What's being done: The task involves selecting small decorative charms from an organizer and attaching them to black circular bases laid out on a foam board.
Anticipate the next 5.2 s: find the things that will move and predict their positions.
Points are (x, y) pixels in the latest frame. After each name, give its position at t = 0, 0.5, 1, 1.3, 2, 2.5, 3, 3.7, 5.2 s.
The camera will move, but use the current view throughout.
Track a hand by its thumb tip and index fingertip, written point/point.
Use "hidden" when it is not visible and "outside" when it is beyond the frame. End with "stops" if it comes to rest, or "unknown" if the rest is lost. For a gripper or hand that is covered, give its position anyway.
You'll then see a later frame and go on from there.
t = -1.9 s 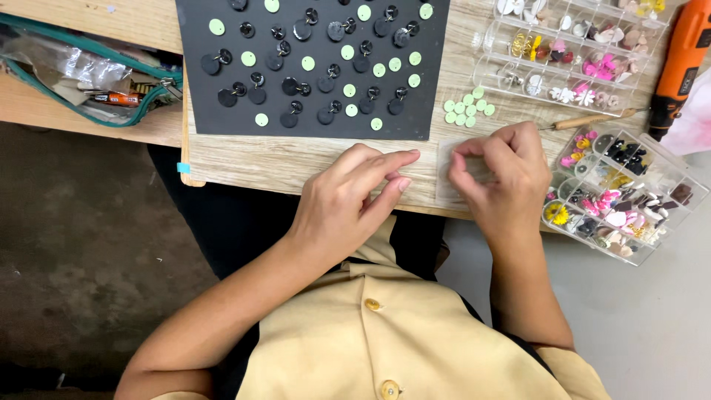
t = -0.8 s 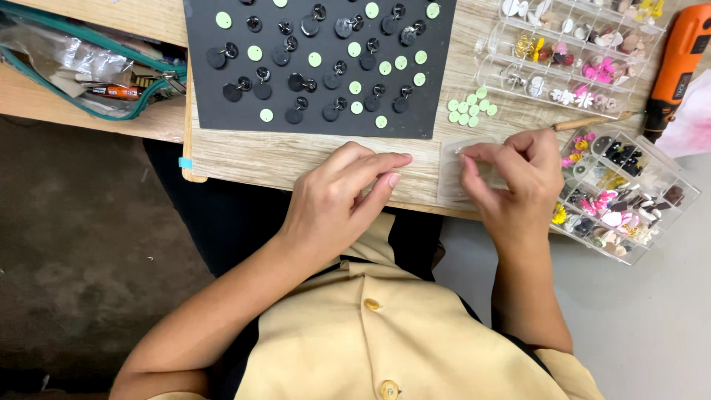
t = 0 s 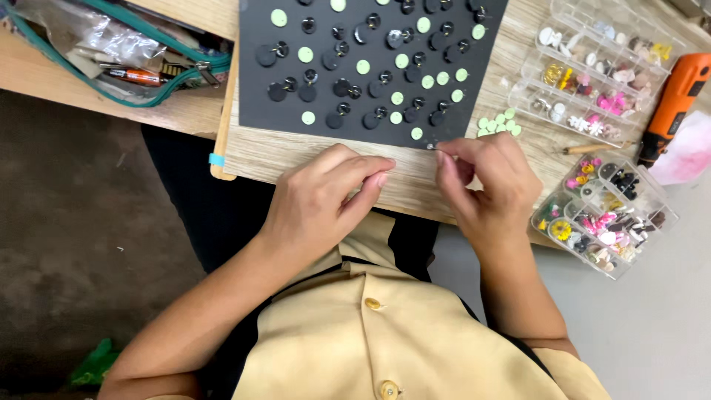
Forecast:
small silver earring post: (431, 146) (404, 129) (403, 121) (403, 121) (403, 121) (403, 121) (403, 121) (420, 133) (420, 133)
left hand: (383, 177)/(392, 171) (367, 173)/(373, 168) (361, 172)/(370, 168) (360, 172)/(369, 168) (359, 173)/(368, 168) (360, 174)/(369, 170) (360, 172)/(369, 168) (412, 185)/(410, 183) (474, 218)/(492, 190)
right hand: (444, 151)/(439, 146) (408, 130)/(406, 130) (405, 123)/(402, 123) (407, 124)/(404, 122) (407, 124)/(402, 121) (404, 123)/(403, 122) (406, 124)/(402, 121) (488, 158)/(491, 154) (485, 209)/(492, 213)

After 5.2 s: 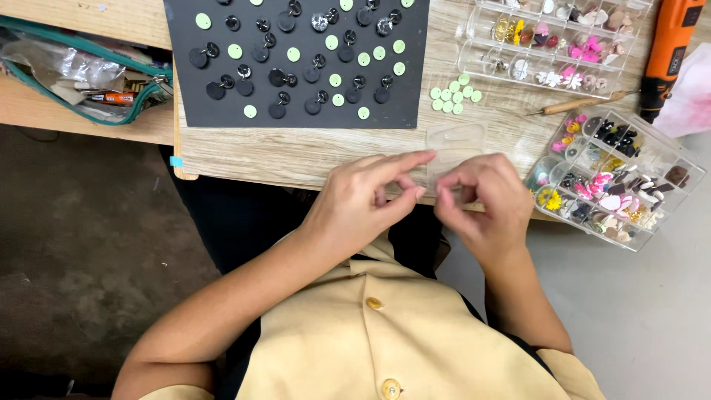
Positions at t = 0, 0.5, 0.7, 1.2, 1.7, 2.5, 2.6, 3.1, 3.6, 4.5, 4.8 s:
small silver earring post: hidden hidden hidden (433, 107) (422, 182) (447, 154) (445, 144) (440, 138) (441, 137) (446, 139) (432, 141)
left hand: (417, 190)/(429, 159) (390, 164)/(396, 154) (389, 161)/(393, 153) (388, 152)/(397, 145) (413, 183)/(419, 180) (413, 192)/(419, 166) (406, 192)/(412, 170) (391, 186)/(401, 169) (389, 181)/(399, 171) (386, 184)/(395, 171) (346, 180)/(356, 165)
right hand: (435, 181)/(444, 184) (455, 132)/(457, 132) (442, 107)/(441, 105) (439, 102)/(439, 104) (424, 182)/(429, 177) (446, 152)/(457, 152) (448, 142)/(455, 141) (448, 137)/(450, 136) (450, 137)/(453, 133) (456, 138)/(459, 134) (441, 136)/(443, 137)

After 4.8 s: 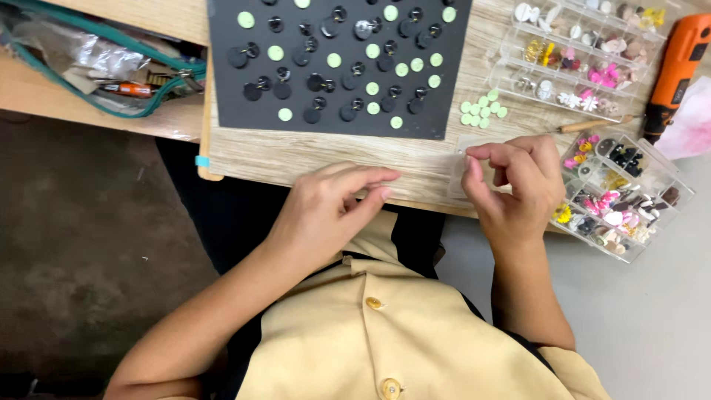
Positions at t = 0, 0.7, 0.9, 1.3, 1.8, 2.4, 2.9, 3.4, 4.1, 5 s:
small silver earring post: (461, 153) (287, 122) (289, 119) stops
left hand: (387, 190)/(397, 175) (228, 165)/(241, 150) (222, 156)/(235, 143) (225, 151)/(234, 137) (223, 152)/(230, 135) (231, 154)/(230, 133) (231, 161)/(236, 141) (431, 174)/(446, 162) (592, 192)/(600, 180) (514, 171)/(522, 162)
right hand: (474, 150)/(477, 152) (284, 123)/(284, 123) (285, 120)/(282, 118) (288, 119)/(282, 116) (288, 118)/(279, 115) (286, 115)/(279, 119) (306, 129)/(299, 129) (490, 162)/(487, 163) (638, 182)/(641, 178) (560, 198)/(562, 198)

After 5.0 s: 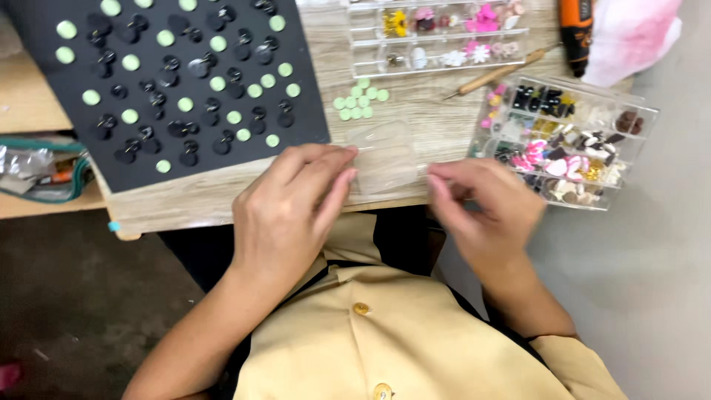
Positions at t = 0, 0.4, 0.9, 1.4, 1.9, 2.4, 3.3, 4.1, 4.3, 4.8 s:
small silver earring post: (425, 170) (367, 146) (363, 144) (369, 139) (377, 136) (367, 135) (255, 102) (260, 84) (250, 84) (243, 82)
left hand: (346, 166)/(351, 155) (282, 199)/(286, 186) (268, 206)/(272, 193) (265, 207)/(269, 193) (244, 205)/(247, 190) (216, 203)/(218, 187) (64, 160)/(66, 148) (71, 156)/(70, 145) (71, 156)/(75, 144) (65, 156)/(70, 147)
right hand: (432, 174)/(433, 174) (364, 150)/(363, 146) (358, 146)/(356, 141) (364, 141)/(367, 136) (372, 136)/(369, 131) (357, 132)/(353, 133) (213, 94)/(209, 92) (210, 70)/(212, 69) (206, 71)/(202, 69) (199, 67)/(193, 65)

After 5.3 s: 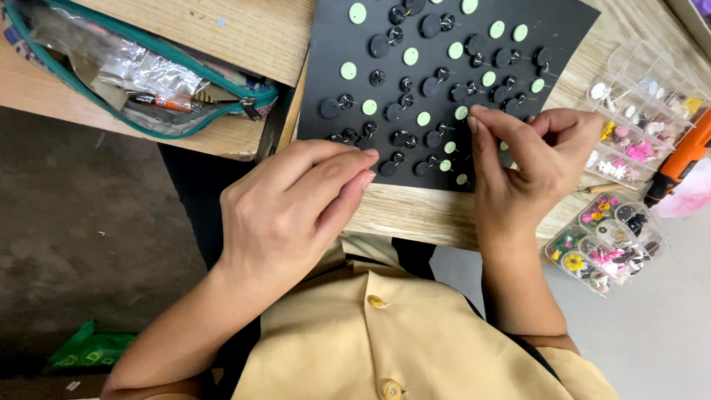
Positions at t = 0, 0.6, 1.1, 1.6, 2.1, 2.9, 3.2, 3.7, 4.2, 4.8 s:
small silver earring post: (465, 112) (464, 112) (480, 128) stops
small silver earring post: hidden hidden hidden hidden hidden hidden hidden (646, 249) (634, 244) (658, 268)
left hand: (362, 164)/(370, 155) (362, 166)/(371, 157) (364, 168)/(372, 159) (423, 203)/(430, 194) (543, 243)/(547, 241) (636, 273)/(633, 267) (631, 270)/(628, 263) (650, 280)/(652, 272) (640, 280)/(635, 270) (662, 273)/(656, 267)
right hand: (481, 105)/(481, 103) (481, 105)/(482, 103) (480, 108)/(482, 102) (540, 155)/(557, 148) (611, 233)/(618, 234) (637, 252)/(647, 248) (634, 247)/(639, 244) (654, 253)/(654, 247) (645, 241)/(642, 249) (661, 262)/(655, 262)

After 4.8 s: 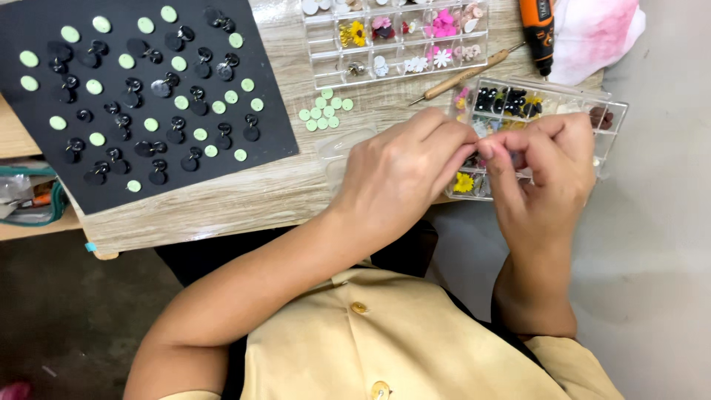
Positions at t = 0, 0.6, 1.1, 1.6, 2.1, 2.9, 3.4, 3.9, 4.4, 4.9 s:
small silver earring post: (479, 144) (337, 175) (316, 154) (316, 149) (190, 155) (114, 131) (121, 129) stops
left hand: (470, 149)/(461, 145) (309, 213)/(293, 178) (204, 207)/(191, 188) (166, 209)/(164, 190) (49, 223)/(53, 208) (14, 211)/(17, 196) (13, 208)/(21, 195) (20, 206)/(25, 194) (25, 203)/(28, 192) (27, 204)/(25, 194)
right hand: (489, 135)/(492, 139) (340, 169)/(344, 166) (327, 149)/(325, 151) (331, 145)/(326, 143) (203, 146)/(199, 149) (124, 125)/(123, 132) (132, 122)/(125, 126) (134, 121)/(129, 127) (135, 120)/(127, 126) (133, 126)/(124, 124)

